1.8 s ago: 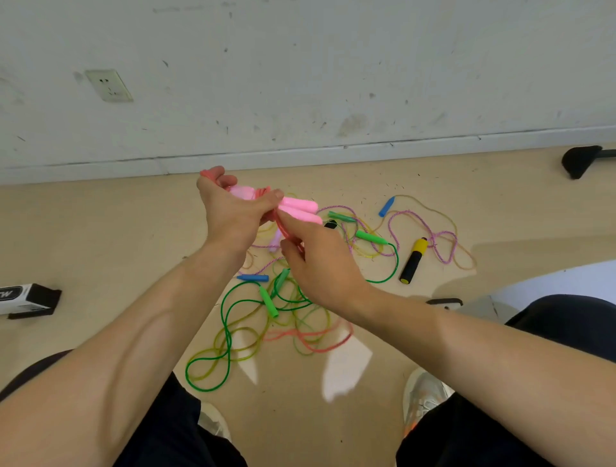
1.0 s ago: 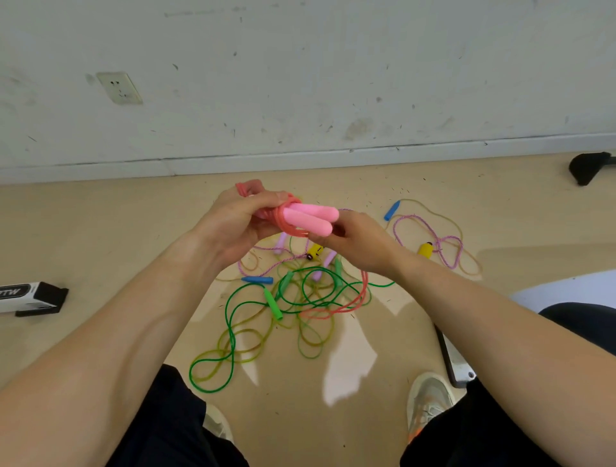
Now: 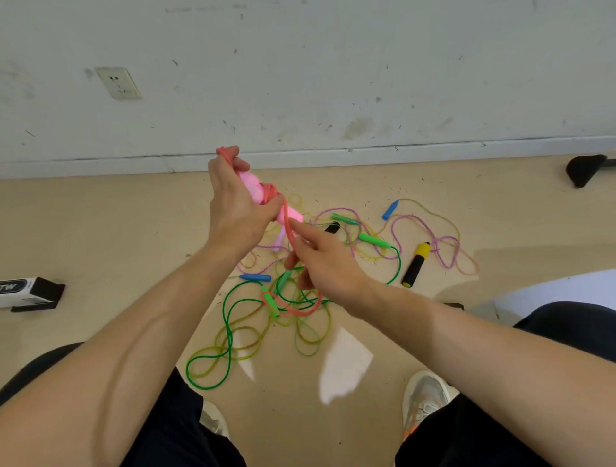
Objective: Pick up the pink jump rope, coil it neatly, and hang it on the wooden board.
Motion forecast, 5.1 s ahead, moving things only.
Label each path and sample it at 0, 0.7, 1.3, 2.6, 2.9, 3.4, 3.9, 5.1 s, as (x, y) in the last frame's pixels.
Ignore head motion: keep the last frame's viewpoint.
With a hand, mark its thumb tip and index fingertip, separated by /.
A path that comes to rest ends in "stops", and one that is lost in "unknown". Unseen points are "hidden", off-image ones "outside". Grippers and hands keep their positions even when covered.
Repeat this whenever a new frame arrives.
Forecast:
pink jump rope: (269, 197) (278, 205) (290, 217) (291, 202) (287, 200) (293, 228) (290, 236) (275, 196)
left hand: (282, 194)/(238, 153) (277, 191)/(229, 190) (289, 214)/(274, 194) (292, 180)/(251, 183) (287, 186)/(259, 193) (302, 228)/(285, 177) (295, 241)/(283, 178) (272, 181)/(228, 159)
right hand: (297, 238)/(282, 218) (290, 239)/(278, 211) (320, 235)/(341, 244) (298, 213)/(306, 255) (300, 221)/(296, 239) (321, 233)/(341, 237) (318, 219)/(327, 232) (315, 200)/(318, 201)

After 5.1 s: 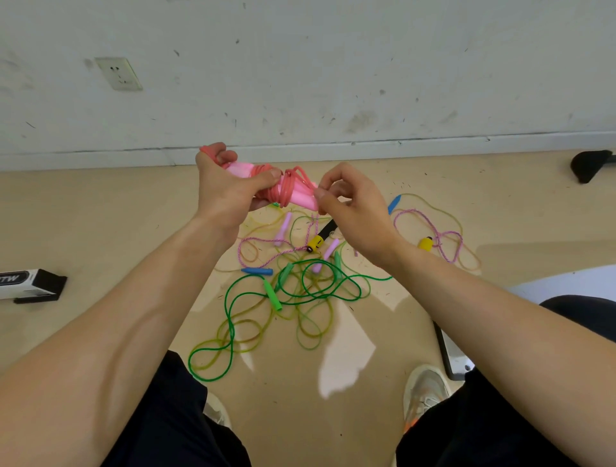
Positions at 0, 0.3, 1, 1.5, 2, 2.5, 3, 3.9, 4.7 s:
pink jump rope: (279, 187) (284, 189) (289, 193) (299, 198) (304, 211) (297, 216) (300, 237) (309, 238) (323, 236)
left hand: (277, 172)/(232, 149) (282, 175)/(240, 150) (281, 179)/(254, 154) (296, 188)/(280, 180) (297, 197)/(295, 175) (291, 205)/(289, 168) (303, 237)/(302, 181) (314, 241)/(308, 178) (298, 190)/(314, 174)
right hand: (320, 192)/(323, 192) (325, 195)/(329, 200) (322, 209)/(319, 214) (325, 215)/(310, 210) (325, 233)/(329, 223) (321, 233)/(313, 232) (320, 243)/(315, 243) (321, 213)/(330, 197) (341, 182)/(329, 177)

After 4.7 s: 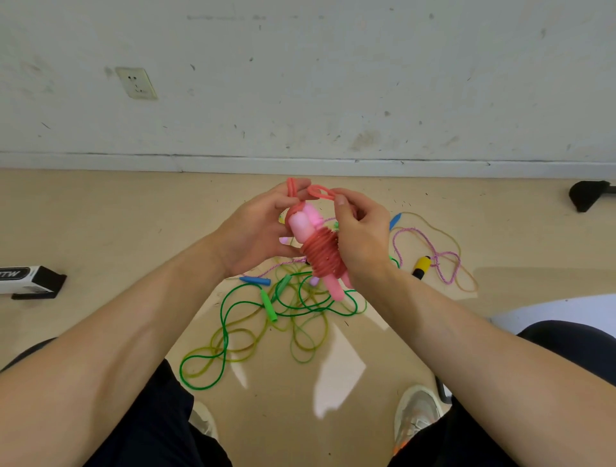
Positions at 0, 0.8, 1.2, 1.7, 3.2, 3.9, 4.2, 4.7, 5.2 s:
pink jump rope: (321, 249) (329, 252) (324, 260) (309, 277) (296, 303) (307, 290) (296, 262) (304, 261) (324, 271)
left hand: (300, 204)/(315, 190) (266, 160)/(315, 195) (262, 168)/(301, 207) (277, 168)/(313, 214) (288, 192)/(316, 244) (309, 247)/(317, 233) (304, 224)/(307, 215) (309, 218)/(301, 208) (310, 245)/(314, 233)
right hand: (342, 199)/(330, 194) (334, 196)/(322, 193) (323, 205)/(312, 205) (313, 211)/(284, 203) (305, 242)/(320, 236) (312, 250)/(321, 243) (310, 246)/(321, 240) (311, 220)/(314, 231) (315, 225)/(316, 232)

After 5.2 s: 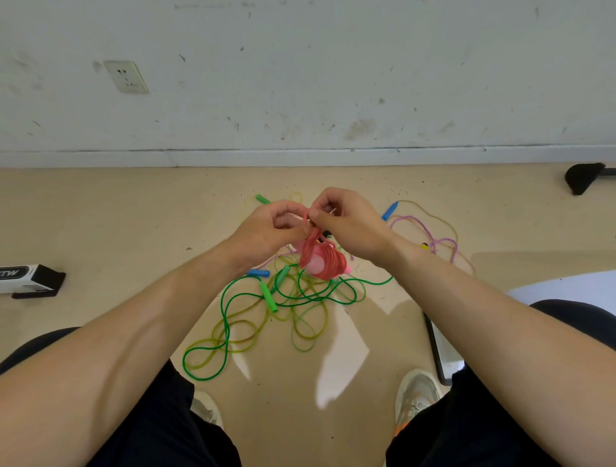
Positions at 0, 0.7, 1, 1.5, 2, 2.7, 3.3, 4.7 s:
pink jump rope: (321, 257) (305, 260) (299, 264) (303, 269) (303, 277) (297, 198) (270, 55) hidden
left hand: (307, 232)/(310, 220) (308, 225)/(316, 229) (308, 211)/(317, 223) (319, 249)/(319, 244) (319, 258)/(317, 257) (288, 176)/(295, 178) (266, 42)/(274, 38) unknown
right hand: (311, 212)/(312, 218) (304, 213)/(309, 218) (307, 218)/(308, 216) (307, 221)/(308, 230) (314, 218)/(312, 233) (315, 159)/(309, 172) (275, 39)/(271, 19) unknown

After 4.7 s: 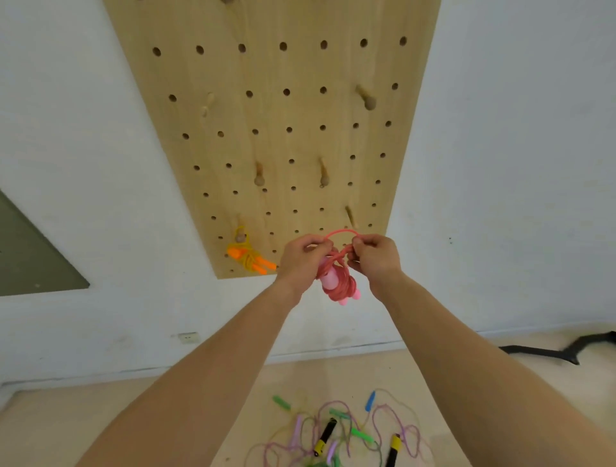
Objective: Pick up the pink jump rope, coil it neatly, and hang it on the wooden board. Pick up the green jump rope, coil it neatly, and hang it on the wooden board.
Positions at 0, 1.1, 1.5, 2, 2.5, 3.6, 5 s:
pink jump rope: (338, 276) (351, 237) (345, 235) (345, 235) (345, 235) hidden hidden
green jump rope with bright green handles: (322, 461) (322, 461) (322, 461) (322, 461) (322, 461) (322, 461) outside
left hand: (329, 244)/(331, 247) (343, 225)/(345, 227) (337, 231)/(331, 227) (275, 266)/(271, 261) (216, 297)/(212, 295) (303, 417)/(299, 414) outside
right hand: (359, 245)/(352, 245) (359, 221)/(357, 221) (365, 232)/(360, 226) (348, 249)/(337, 249) (303, 281)/(303, 270) (319, 403)/(318, 396) outside

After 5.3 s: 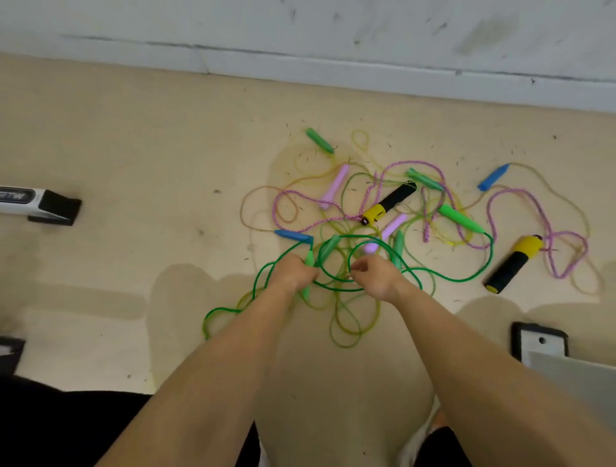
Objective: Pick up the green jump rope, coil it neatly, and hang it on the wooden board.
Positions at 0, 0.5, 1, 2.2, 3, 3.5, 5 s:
green jump rope with bright green handles: (309, 263) (319, 273) (356, 240) (341, 146) (424, 217) (381, 159) (395, 152)
left hand: (318, 273)/(310, 275) (335, 264)/(353, 252) outside/(217, 47) (205, 2)/(213, 12) (401, 228)/(402, 238) (376, 31)/(381, 46) (375, 15)/(386, 34)
right hand: (354, 274)/(351, 274) (355, 241)/(353, 237) (370, 268)/(368, 284) (395, 286)/(417, 333) outside (403, 321)/(363, 311) (405, 299)/(391, 291)

